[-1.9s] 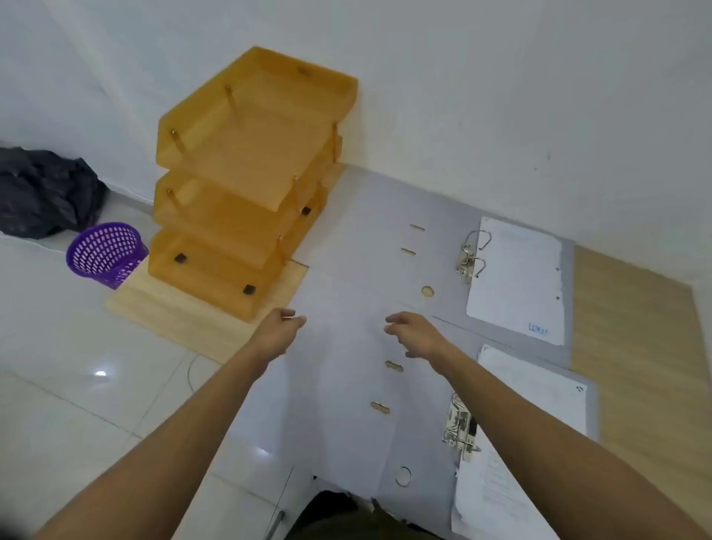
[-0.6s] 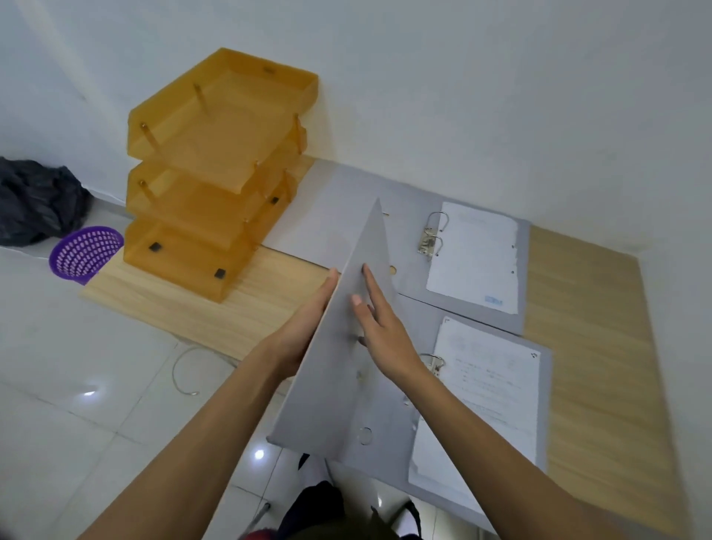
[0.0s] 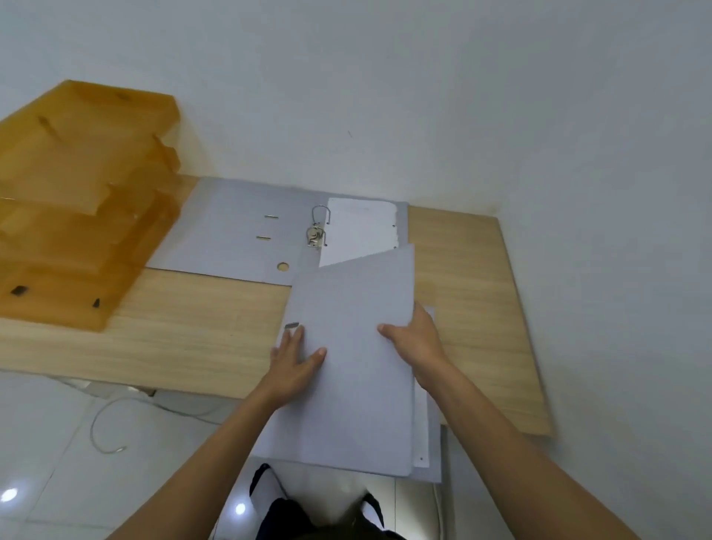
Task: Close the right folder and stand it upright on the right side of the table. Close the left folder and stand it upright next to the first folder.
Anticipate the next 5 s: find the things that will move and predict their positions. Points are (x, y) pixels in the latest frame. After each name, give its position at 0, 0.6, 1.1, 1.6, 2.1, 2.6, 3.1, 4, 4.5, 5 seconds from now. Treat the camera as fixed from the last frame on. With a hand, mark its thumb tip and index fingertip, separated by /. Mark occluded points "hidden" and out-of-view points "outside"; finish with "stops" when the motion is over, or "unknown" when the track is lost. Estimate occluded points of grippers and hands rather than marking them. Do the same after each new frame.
grey lever arch folder: (350, 362) (362, 380) (375, 378) (432, 336) (478, 278) (527, 268) (544, 236) (540, 215) (537, 222) (537, 222)
left hand: (323, 346)/(299, 325) (325, 372)/(301, 361) (324, 346)/(325, 364) (459, 315)/(465, 328) (509, 315)/(500, 267) (524, 298)/(512, 240) (545, 266)/(530, 215) (545, 246)/(531, 212) (468, 246)/(468, 237) (293, 246)/(299, 244)
right hand: (379, 329)/(389, 305) (385, 400)/(384, 358) (393, 378)/(404, 361) (469, 311)/(442, 316) (500, 290)/(534, 232) (527, 300)/(543, 282) (555, 267)/(561, 265) (552, 267)/(564, 249) (483, 253)/(478, 250) (331, 256)/(326, 255)

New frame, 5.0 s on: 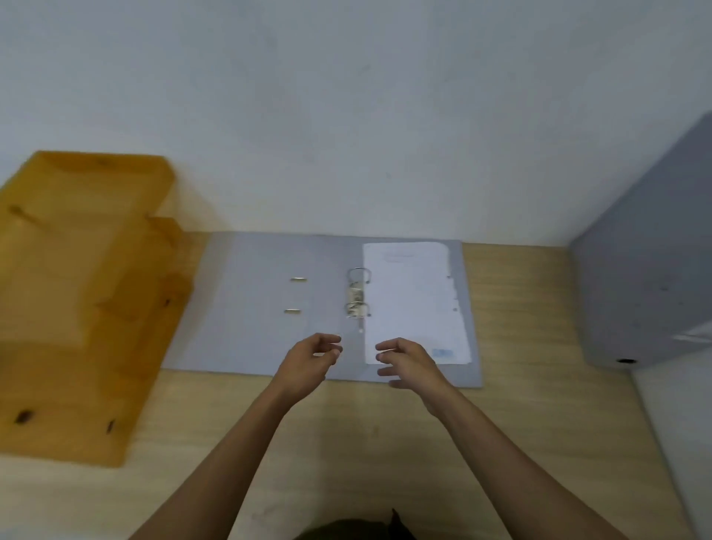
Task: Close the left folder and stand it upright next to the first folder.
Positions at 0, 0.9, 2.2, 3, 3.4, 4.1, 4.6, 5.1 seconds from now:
grey lever arch folder: (328, 306) (349, 328) (335, 356) (410, 351) (406, 353) (411, 357) (434, 317) (489, 294)
left hand: (335, 350)/(340, 341) (213, 386)/(186, 360) (220, 294)/(251, 285) (384, 377)/(354, 337) (377, 394)/(327, 348) (357, 340)/(381, 361) (450, 332)/(463, 336) (524, 392)/(517, 329)
right hand: (384, 357)/(376, 351) (286, 385)/(296, 333) (207, 290)/(228, 270) (459, 359)/(477, 315) (406, 375)/(415, 335) (415, 348)/(432, 332) (467, 298)/(454, 292) (545, 351)/(569, 293)

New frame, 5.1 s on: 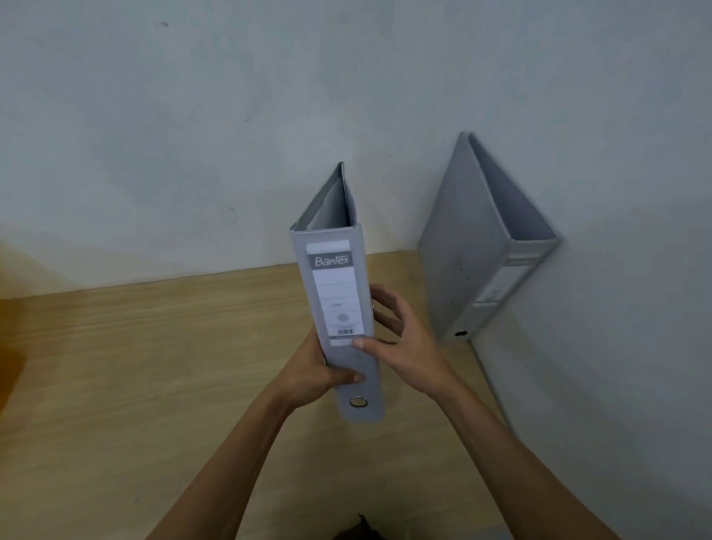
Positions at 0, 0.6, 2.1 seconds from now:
grey lever arch folder: (339, 301) (449, 289) (452, 248)
left hand: (356, 380)/(349, 326) (451, 360)/(413, 289) (443, 312)/(425, 258)
right hand: (352, 339)/(370, 286) (462, 353)/(465, 324) (469, 299)/(479, 301)

